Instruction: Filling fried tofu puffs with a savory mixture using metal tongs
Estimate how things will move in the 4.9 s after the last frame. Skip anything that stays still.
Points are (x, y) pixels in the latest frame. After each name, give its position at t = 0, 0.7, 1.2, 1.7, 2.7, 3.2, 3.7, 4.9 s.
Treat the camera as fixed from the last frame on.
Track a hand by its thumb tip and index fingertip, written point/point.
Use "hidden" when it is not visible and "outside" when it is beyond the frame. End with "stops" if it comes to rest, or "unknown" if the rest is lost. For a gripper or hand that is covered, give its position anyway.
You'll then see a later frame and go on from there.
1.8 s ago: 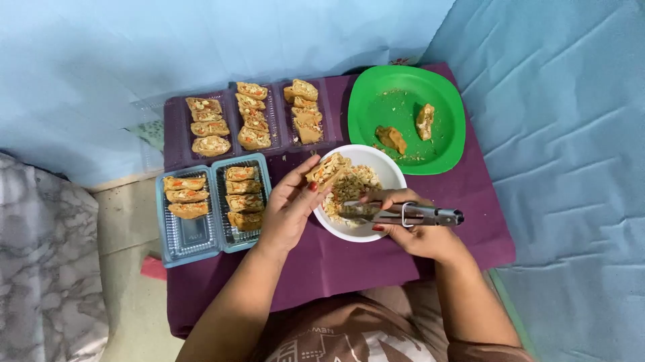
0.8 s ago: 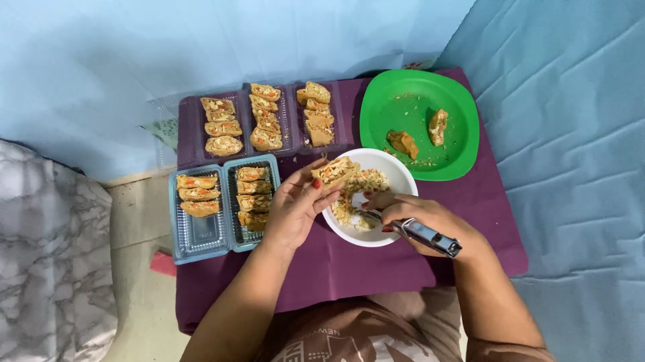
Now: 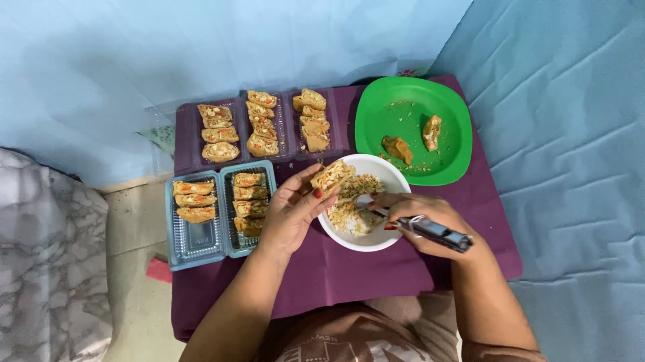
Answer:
metal tongs: (415, 224) (422, 228) (440, 229) (416, 221) (442, 191) (459, 186) (446, 191) (455, 203)
left hand: (319, 191)/(319, 165) (331, 202)/(322, 168) (328, 198)/(321, 169) (329, 199)/(324, 171) (326, 196)/(324, 169) (328, 199)/(322, 170) (329, 202)/(323, 172) (324, 195)/(324, 169)
right hand: (391, 223)/(389, 222) (386, 218)/(392, 219) (395, 220)/(399, 220) (375, 213)/(373, 211) (386, 198)/(401, 184) (402, 194)/(421, 178) (390, 199)/(409, 186) (397, 212)/(417, 192)

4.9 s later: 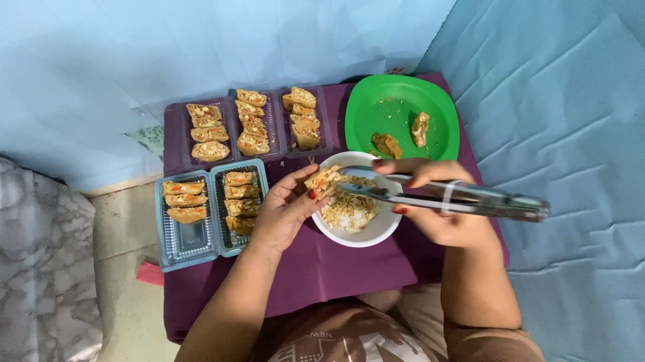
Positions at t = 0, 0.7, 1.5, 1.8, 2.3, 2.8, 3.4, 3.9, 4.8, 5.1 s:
metal tongs: (443, 195) (408, 200) (394, 215) (394, 213) (405, 217) (386, 208) (474, 225) (417, 248) (431, 213) (422, 210)
stuffed fried tofu puff: (324, 180) (327, 179) (324, 178) (323, 177) (323, 177) (324, 177) (331, 183) (333, 193) stops
left hand: (316, 192)/(315, 166) (314, 190)/(315, 166) (312, 189)/(315, 166) (311, 189)/(315, 166) (311, 189)/(314, 166) (313, 189)/(313, 164) (318, 196)/(317, 167) (326, 207)/(322, 176) stops
right hand: (388, 206)/(407, 186) (374, 217)/(384, 198) (359, 231)/(366, 208) (371, 219)/(380, 200) (377, 216)/(385, 206) (358, 209)/(365, 201) (419, 221)/(440, 215) (386, 231)/(374, 234) (385, 220)/(385, 211) (380, 215)/(377, 207)

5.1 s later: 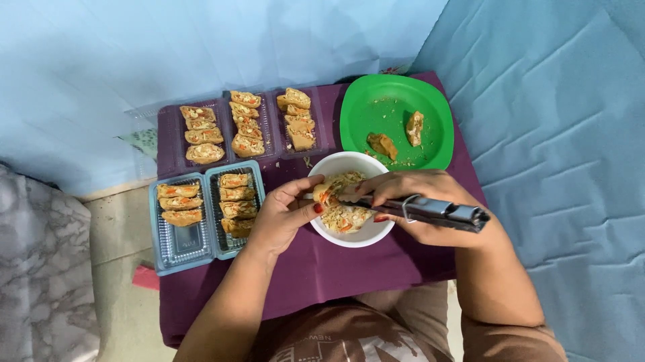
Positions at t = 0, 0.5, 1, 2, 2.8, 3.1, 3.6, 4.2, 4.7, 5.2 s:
metal tongs: (415, 208) (420, 203) (425, 204) (457, 213) (387, 222) (383, 215) (404, 221) (391, 217) (396, 217) (403, 217)
left hand: (324, 207)/(321, 179) (323, 206)/(320, 179) (323, 206)/(320, 178) (310, 193)/(311, 168) (319, 202)/(315, 168) stops
right hand: (374, 215)/(371, 206) (376, 210)/(381, 203) (379, 213)/(384, 206) (404, 224)/(414, 205) (361, 230)/(367, 212) (354, 223)/(364, 204) (373, 223)/(384, 214) (369, 219)/(376, 208) (365, 219)/(374, 208) (373, 218)/(383, 206)

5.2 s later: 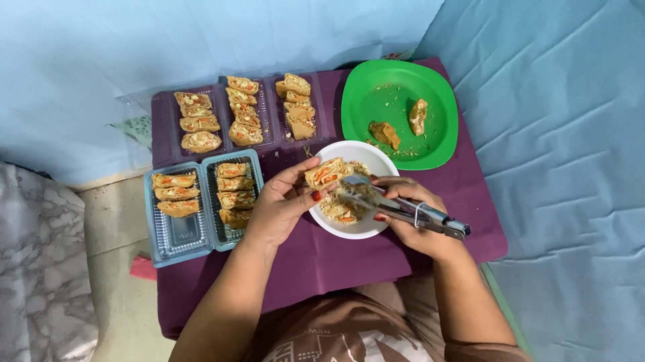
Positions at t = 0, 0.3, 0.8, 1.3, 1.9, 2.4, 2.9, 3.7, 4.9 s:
metal tongs: (407, 209) (388, 211) (401, 220) (409, 203) (403, 196) (398, 181) (396, 196) stops
right hand: (376, 210)/(386, 198) (365, 209)/(367, 204) (373, 230)/(378, 210) (382, 213)/(392, 192) (376, 204)/(383, 191) (363, 196)/(375, 168) (364, 210)/(371, 188) (369, 203)/(377, 186) (365, 198)/(371, 181)

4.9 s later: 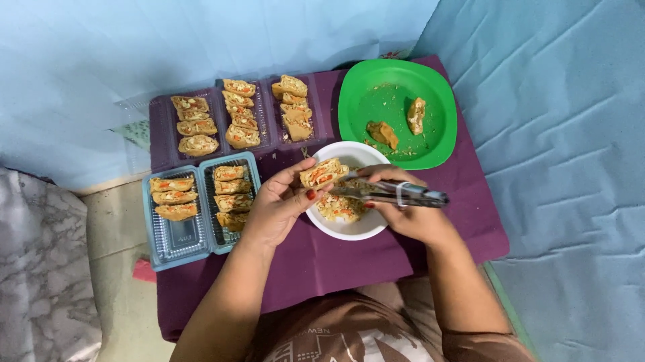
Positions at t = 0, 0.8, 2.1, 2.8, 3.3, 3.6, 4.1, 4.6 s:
metal tongs: (391, 192) (406, 200) (401, 209) (413, 189) (446, 186) (411, 199) (475, 201) (432, 186)
right hand: (362, 199)/(368, 181) (376, 212)/(383, 190) (377, 215)/(377, 203) (374, 204)/(382, 174) (416, 199)/(437, 174) (380, 210)/(393, 191) (431, 208)/(461, 191) (387, 202)/(405, 180)

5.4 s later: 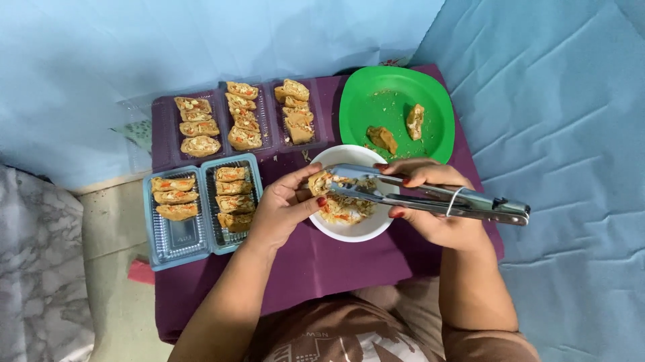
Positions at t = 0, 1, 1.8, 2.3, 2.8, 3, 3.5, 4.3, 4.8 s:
metal tongs: (431, 196) (465, 204) (435, 211) (436, 194) (428, 179) (445, 176) (431, 187) (451, 194) (408, 215)
right hand: (384, 211)/(404, 186) (414, 219)/(438, 193) (400, 217)/(407, 208) (389, 206)/(405, 193) (388, 199)/(403, 172) (407, 194)/(426, 163) (388, 200)/(405, 185) (426, 208)/(448, 184) (379, 222)/(392, 205)

